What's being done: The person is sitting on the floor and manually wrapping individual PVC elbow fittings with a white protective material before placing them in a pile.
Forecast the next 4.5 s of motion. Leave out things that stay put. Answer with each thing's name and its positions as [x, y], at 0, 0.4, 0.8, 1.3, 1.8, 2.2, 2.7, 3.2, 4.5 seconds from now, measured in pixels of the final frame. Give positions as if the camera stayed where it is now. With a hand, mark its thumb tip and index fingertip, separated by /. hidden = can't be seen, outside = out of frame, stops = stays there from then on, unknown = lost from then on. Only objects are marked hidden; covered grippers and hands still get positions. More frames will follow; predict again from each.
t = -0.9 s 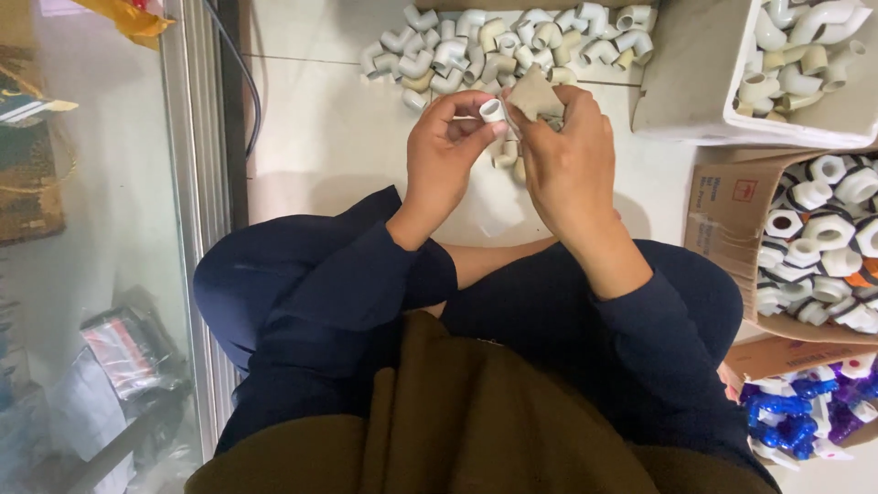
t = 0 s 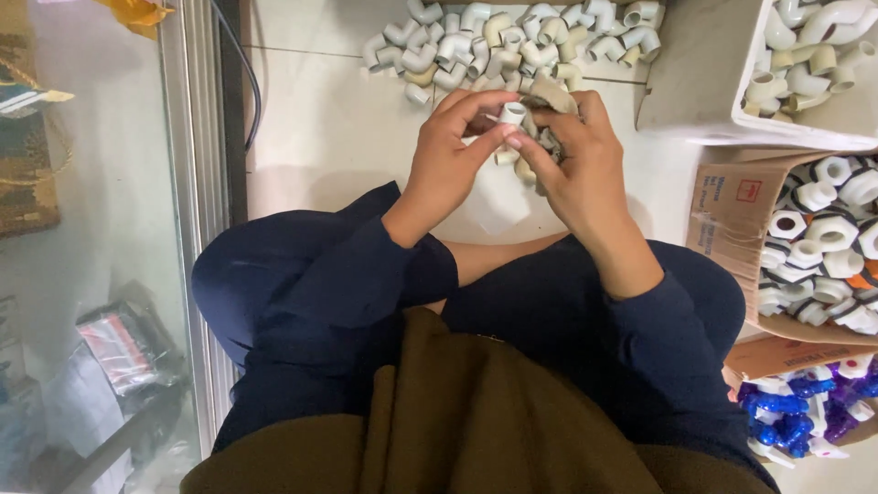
crumpled beige cloth: [547, 104] [560, 116] [537, 122] [553, 140] [578, 113] [652, 120] [722, 98] [681, 92] [520, 111]
white PVC elbow fitting: [509, 117] [514, 128] [503, 110] [529, 118] [500, 110] [672, 38] hidden hidden hidden
bunch of white PVC elbows: [410, 52] [410, 52] [410, 52] [410, 52] [410, 52] [410, 52] [432, 57] [477, 106] [471, 70]
left hand: [511, 124]/[518, 97] [505, 118]/[516, 97] [510, 127]/[499, 101] [511, 117]/[514, 99] [475, 89]/[504, 105] [467, 83]/[498, 116] [412, 37]/[388, 13] [446, 108]/[442, 92] [472, 124]/[488, 137]
right hand: [514, 136]/[529, 116] [527, 133]/[539, 126] [511, 130]/[521, 83] [554, 107]/[546, 101] [555, 106]/[556, 100] [700, 64]/[682, 67] [771, 65]/[730, 53] [713, 65]/[705, 56] [504, 137]/[484, 102]

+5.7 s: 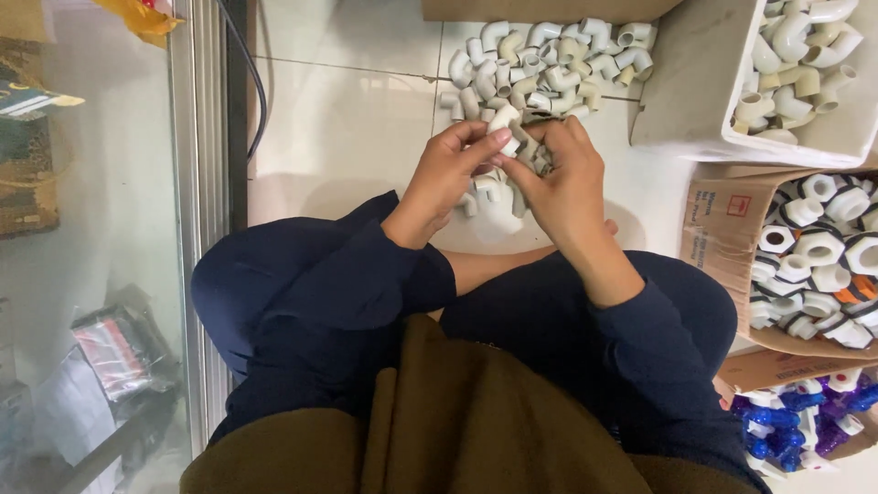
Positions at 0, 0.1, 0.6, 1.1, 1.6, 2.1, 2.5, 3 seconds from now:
crumpled beige cloth: [534, 145] [535, 143] [529, 121] [529, 106] [545, 153] [529, 126] [553, 157] [720, 115]
white PVC elbow fitting: [503, 129] [504, 125] [494, 117] [500, 145] [526, 139] [485, 114] [514, 128] hidden
left hand: [505, 134]/[500, 130] [506, 129]/[505, 124] [504, 125]/[495, 122] [508, 159]/[495, 146] [522, 157]/[523, 128] [491, 120]/[488, 131] [511, 129]/[517, 141] [454, 193]/[459, 196]
right hand: [496, 158]/[525, 138] [501, 158]/[536, 144] [527, 149]/[518, 132] [519, 142]/[500, 118] [549, 135]/[530, 125] [511, 155]/[524, 158] [516, 147]/[526, 122] [763, 72]/[719, 60]

